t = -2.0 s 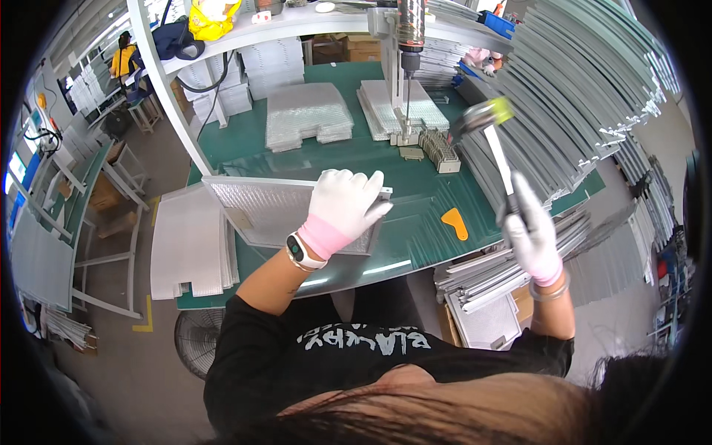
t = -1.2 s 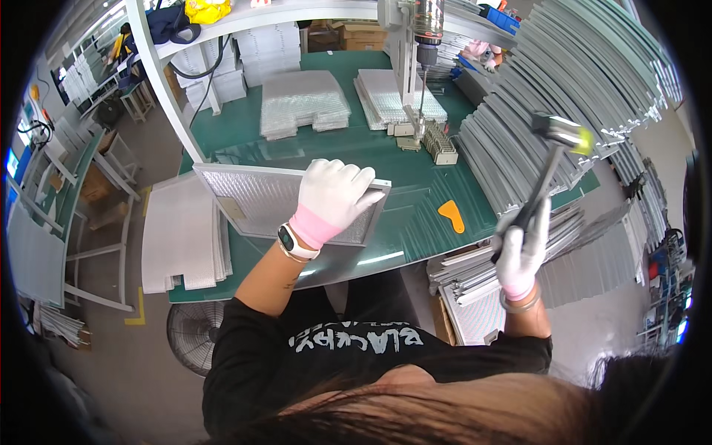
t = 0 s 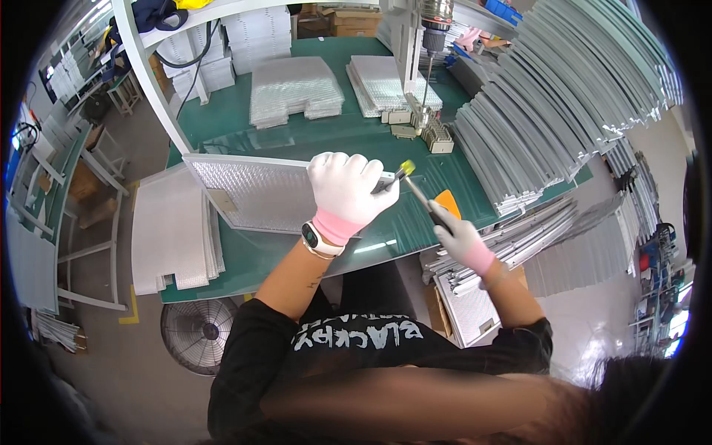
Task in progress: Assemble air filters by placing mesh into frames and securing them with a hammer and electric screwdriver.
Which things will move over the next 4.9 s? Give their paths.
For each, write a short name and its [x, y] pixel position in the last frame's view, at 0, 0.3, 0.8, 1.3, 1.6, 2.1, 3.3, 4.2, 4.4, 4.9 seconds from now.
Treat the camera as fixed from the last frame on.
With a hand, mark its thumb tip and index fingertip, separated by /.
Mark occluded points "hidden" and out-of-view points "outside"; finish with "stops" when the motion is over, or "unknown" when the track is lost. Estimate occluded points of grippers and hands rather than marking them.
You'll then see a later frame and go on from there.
framed metal mesh filter: [283, 195] [281, 192] [289, 179] [292, 177] [292, 177] [293, 176] [283, 179] [330, 280] [347, 293] [352, 297]
orange electric screwdriver with screw feeder: [435, 16] [435, 16] [471, 37] [492, 34] [443, 35] [417, 55] [425, 56] [427, 101] [413, 132] [387, 154]
left hand: [391, 181]/[372, 184] [389, 192]/[369, 200] [392, 174]/[377, 176] [395, 176]/[377, 180] [394, 174]/[386, 169] [394, 177]/[389, 168] [384, 194]/[375, 179] [319, 255]/[304, 248] [339, 283]/[322, 281] [344, 292]/[334, 282]
right hand: [439, 227]/[435, 196] [433, 130]/[453, 96] outside outside outside [428, 13]/outside [448, 17]/[417, 1] [442, 61]/[412, 38] [429, 96]/[402, 64] [395, 143]/[372, 98]

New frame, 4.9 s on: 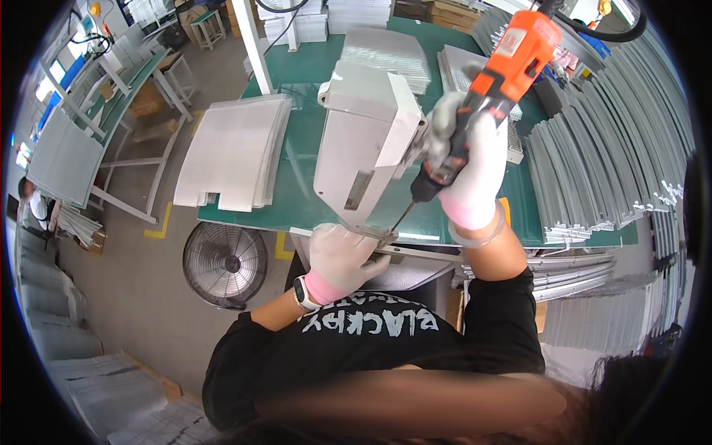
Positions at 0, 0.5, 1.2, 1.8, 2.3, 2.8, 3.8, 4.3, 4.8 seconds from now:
framed metal mesh filter: [384, 269] [388, 275] [363, 227] [358, 185] [530, 306] [498, 338] [502, 324] stops
orange electric screwdriver with screw feeder: [473, 120] [458, 142] [542, 21] [570, 31] stops
left hand: [384, 255]/[377, 241] [390, 268]/[397, 246] [373, 176]/[356, 169] [355, 113]/[340, 110] [523, 297]/[559, 291] [453, 221]/[473, 201] [443, 225]/[474, 198] [471, 270]/[493, 240] [467, 270]/[489, 234]
right hand: [484, 107]/[469, 68] [457, 173]/[418, 125] [533, 20]/[541, 5] [512, 156]/[534, 122] [541, 349]/[549, 344] [484, 380]/[481, 379] [400, 346]/[398, 345] [377, 347]/[376, 347] [368, 349]/[369, 348]

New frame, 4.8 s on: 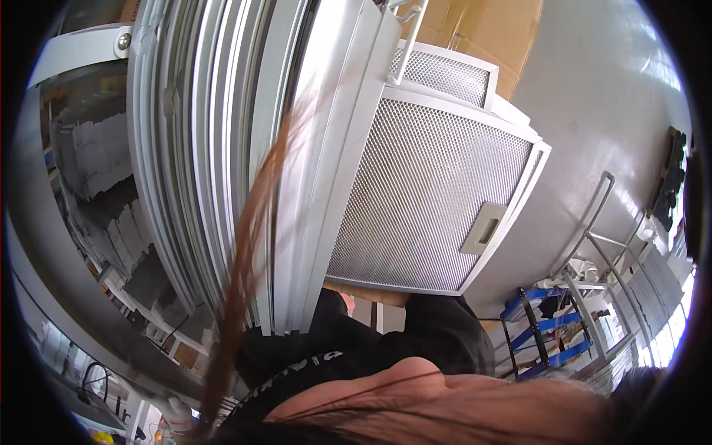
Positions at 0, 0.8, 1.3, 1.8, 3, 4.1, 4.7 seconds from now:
fine notched mesh sheet: [196, 395] [196, 395] [196, 395] [200, 398] [174, 380] [168, 362] [163, 360]
notched expanded mesh sheet: [82, 312] [82, 312] [82, 312] [82, 312] [83, 316] [90, 336] [86, 330]
small awl-like tool: hidden [399, 361] [65, 329] [72, 331] stops
left hand: [216, 374]/[147, 354] [189, 381]/[143, 376] [209, 394]/[207, 400] [208, 392]/[213, 398] [194, 383]/[177, 377] [180, 367]/[167, 358] [108, 338]/[110, 337]
right hand: [398, 256]/[399, 248] [397, 344]/[388, 345] [80, 306]/[62, 302] [159, 346]/[129, 343] [73, 297]/[60, 283] [55, 306]/[52, 300] [72, 298]/[64, 278]

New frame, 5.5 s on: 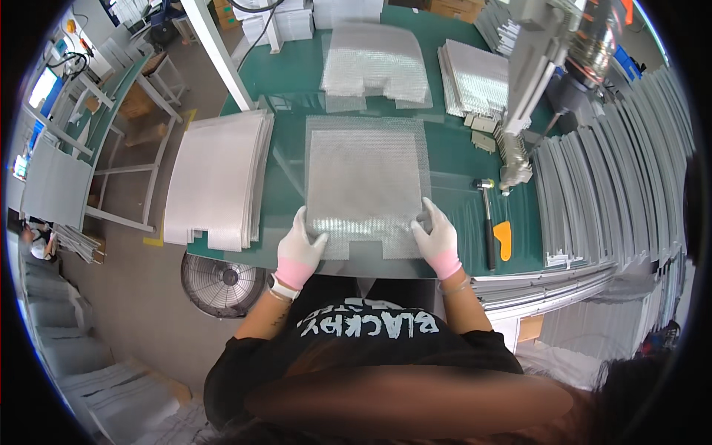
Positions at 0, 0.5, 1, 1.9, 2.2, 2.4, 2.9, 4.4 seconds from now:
coarse shiny mesh sheet: [481, 76] [481, 76] [481, 76] [508, 48] [344, 109] [369, 169] [365, 192] [362, 215]
left hand: [326, 235]/[302, 207] [324, 235]/[301, 206] [319, 234]/[301, 200] [353, 221]/[354, 189] [351, 196]/[345, 173] [324, 218]/[307, 191] [335, 228]/[316, 197] [341, 279]/[350, 278]
right hand: [416, 225]/[427, 201] [408, 227]/[420, 203] [418, 202]/[419, 190] [502, 99]/[521, 92] [397, 233]/[425, 187] [429, 232]/[450, 193] [409, 231]/[425, 205] [369, 296]/[369, 283]

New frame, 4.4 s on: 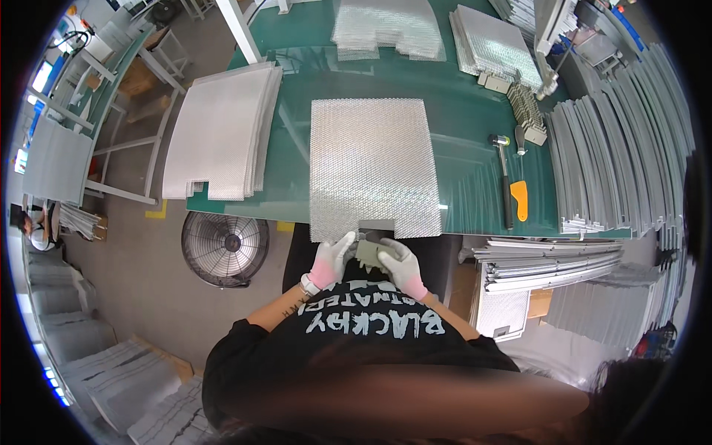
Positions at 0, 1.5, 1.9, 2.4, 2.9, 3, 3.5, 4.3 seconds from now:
coarse shiny mesh sheet: [373, 167] [370, 171] [369, 171] [386, 183] [394, 196] [394, 196] [405, 155] [395, 157]
gray plastic latch: [372, 254] [367, 248] [368, 242] [406, 252] [411, 260] [411, 260] [407, 210] [386, 210]
left hand: [350, 236]/[359, 236] [364, 246]/[369, 250] [360, 242]/[371, 240] [405, 234]/[422, 201] [410, 243]/[425, 217] [409, 242]/[424, 216] [394, 212]/[407, 201] [170, 223]/[194, 222]
right hand: [380, 254]/[379, 242] [394, 234]/[388, 246] [391, 236]/[387, 243] [419, 248]/[403, 243] [417, 243]/[413, 242] [418, 239]/[412, 239] [470, 252]/[469, 248] [541, 271]/[530, 256]

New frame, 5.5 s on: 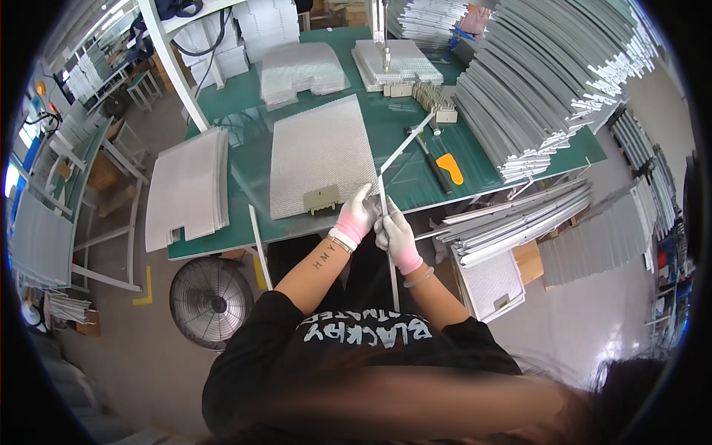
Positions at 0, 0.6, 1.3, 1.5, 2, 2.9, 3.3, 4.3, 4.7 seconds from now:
coarse shiny mesh sheet: [322, 156] [322, 156] [328, 168] [339, 146] [284, 136] [289, 86] [294, 133] [290, 143] [292, 138]
gray plastic latch: [322, 198] [322, 198] [339, 208] [350, 203] [300, 220] [299, 162] [293, 181] [275, 156] [281, 153]
aluminum frame strip: [394, 291] [417, 303] [371, 314] [369, 316] [338, 316] [314, 211] [306, 202] [296, 187] [300, 185]
left hand: [369, 189]/[380, 187] [373, 186]/[385, 188] [289, 213]/[284, 188] [295, 210]/[285, 187] [229, 230]/[232, 226] [250, 178]/[249, 169] [231, 158]/[225, 135] [221, 156]/[221, 150] [218, 150]/[219, 146]
right hand: [388, 218]/[388, 198] [383, 187]/[382, 175] [394, 197]/[390, 192] [407, 198]/[403, 192] [379, 201]/[369, 179] [365, 146]/[363, 134] [376, 122]/[372, 104] [386, 114]/[386, 112] [392, 135]/[396, 110]

